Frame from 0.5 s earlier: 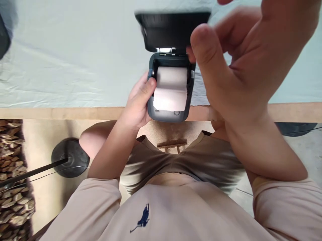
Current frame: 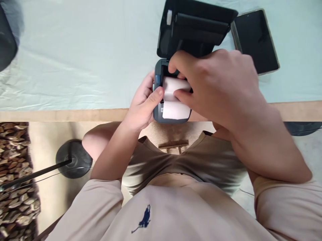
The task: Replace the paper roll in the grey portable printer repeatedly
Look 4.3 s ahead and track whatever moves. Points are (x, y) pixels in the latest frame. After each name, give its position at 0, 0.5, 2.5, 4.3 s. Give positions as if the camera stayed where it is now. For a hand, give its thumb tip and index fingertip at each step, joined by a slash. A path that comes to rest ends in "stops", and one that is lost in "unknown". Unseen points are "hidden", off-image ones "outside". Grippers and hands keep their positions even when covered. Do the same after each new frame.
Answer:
white paper roll with wide black core: (175, 89) (292, 13) (242, 51) (242, 51)
white paper roll with narrow core: hidden (232, 90) (184, 76) (178, 112)
left hand: (162, 78)/(169, 72) (155, 72)/(167, 69) (163, 79)/(170, 68) (174, 112)/(153, 52)
right hand: (182, 91)/(173, 78) (287, 14)/outside (191, 86)/(178, 71) (181, 105)/(185, 54)

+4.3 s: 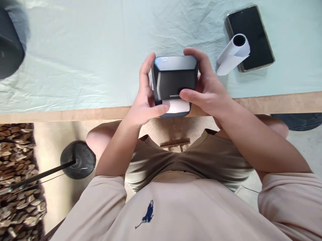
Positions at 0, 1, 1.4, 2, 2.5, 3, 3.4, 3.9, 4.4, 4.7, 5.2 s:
grey portable printer: (175, 86) (173, 84) (174, 82) (172, 80) (171, 83) (172, 81) (166, 83) (166, 79) (167, 80) (169, 84) (170, 82)
white paper roll with wide black core: (233, 54) (233, 54) (233, 54) (233, 54) (233, 54) (233, 54) (233, 52) (232, 50) (188, 56) (179, 73) (173, 84)
white paper roll with narrow core: (176, 106) (173, 101) (176, 80) (199, 63) (210, 81) (201, 83) stops
left hand: (172, 106)/(151, 51) (151, 70)/(154, 53) (162, 75)/(156, 55) (156, 71)/(156, 57) (154, 73)/(153, 59) (156, 71)/(152, 58) (142, 65)/(156, 59) (143, 64)/(155, 57) (148, 69)/(155, 59) (151, 73)/(154, 59) (166, 90)/(153, 58)
right hand: (179, 99)/(181, 52) (177, 100)/(180, 49) (172, 83)/(169, 62) (206, 76)/(199, 45) (199, 92)/(200, 77) (193, 86)/(195, 61) (184, 19)/outside (220, 56)/(229, 43) (177, 78)/(174, 52) (174, 72)/(173, 69) (182, 64)/(176, 42)

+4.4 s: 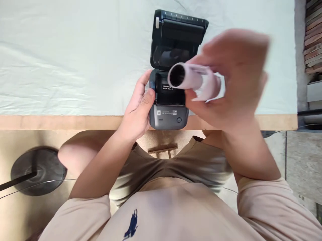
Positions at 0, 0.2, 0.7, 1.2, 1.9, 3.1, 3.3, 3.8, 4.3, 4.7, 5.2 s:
grey portable printer: (170, 96) (170, 99) (171, 98) (172, 96) (162, 100) (164, 94) (166, 96) (166, 98) (167, 92) stops
white paper roll with wide black core: (194, 78) (181, 90) (173, 99) (174, 114) (161, 124) (164, 91) (167, 90) (184, 90) (237, 62) (225, 73) (225, 73)
left hand: (152, 83)/(158, 73) (155, 88)/(156, 72) (168, 107)/(154, 70) (168, 112)/(151, 69) (149, 96)/(157, 84) (146, 81)/(162, 82) (149, 83)/(163, 82) (155, 85)/(164, 83) (148, 77)/(162, 81) (152, 78)/(164, 82) (150, 82)/(165, 83)
right hand: (181, 97)/(181, 72) (178, 89)/(176, 87) (193, 90)/(190, 69) unknown

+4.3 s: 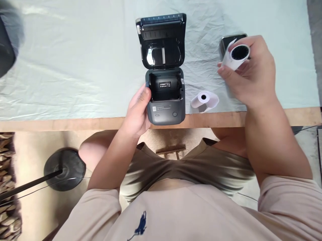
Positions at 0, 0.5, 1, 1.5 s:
grey portable printer: (166, 92) (167, 92) (166, 93) (170, 97)
white paper roll with wide black core: (235, 57) (222, 69) stops
white paper roll with narrow core: (203, 101) (203, 101) (203, 97) (175, 85)
left hand: (147, 80)/(161, 83) (150, 80)/(163, 83) (148, 84)/(164, 84) (159, 91)/(164, 80)
right hand: (213, 73)/(227, 57) (211, 92)/(215, 75) (195, 103)/(199, 80) (182, 91)/(164, 74)

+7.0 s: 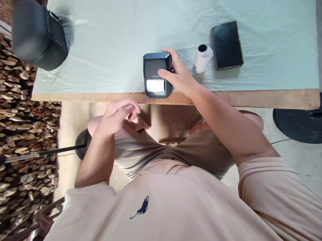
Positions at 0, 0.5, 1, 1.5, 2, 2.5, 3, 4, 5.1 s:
grey portable printer: (157, 74) (152, 62) (153, 66) (148, 64) (150, 67) (149, 63) (148, 63) (147, 66) (149, 65)
white paper roll with wide black core: (203, 58) (203, 58) (203, 58) (203, 58) (203, 58) (203, 58) (203, 58) (148, 52) (151, 75)
white paper roll with narrow core: (155, 85) (149, 74) (150, 79) (152, 63) (164, 72) (179, 48) (175, 70) (170, 65) (170, 65)
left hand: (133, 104)/(138, 114) (133, 50)/(149, 58) (138, 60)/(149, 60) (143, 57)/(152, 61) (141, 55)/(155, 61) (138, 53)/(149, 57) (136, 58)/(146, 58) (137, 54)/(146, 61) (147, 70)/(149, 64)
right hand: (158, 72)/(159, 53) (148, 54)/(158, 41) (151, 65)/(153, 40) (152, 20)/(165, 21) (169, 72)/(163, 62) (178, 57)/(182, 49) (176, 81)/(175, 66) (155, 58)/(139, 48) (151, 43)/(153, 25)

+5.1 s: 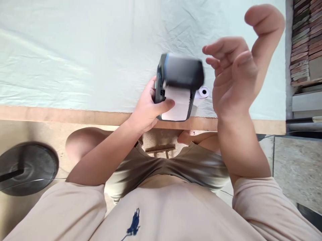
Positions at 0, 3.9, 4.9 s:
grey portable printer: (178, 87) (180, 94) (176, 90)
white paper roll with wide black core: (177, 99) (181, 94) (252, 61)
left hand: (181, 97)/(170, 81) (166, 77)/(175, 87) (157, 74)/(172, 80)
right hand: (194, 65)/(194, 38) (211, 66)/(205, 67) (235, 66)/(248, 58)

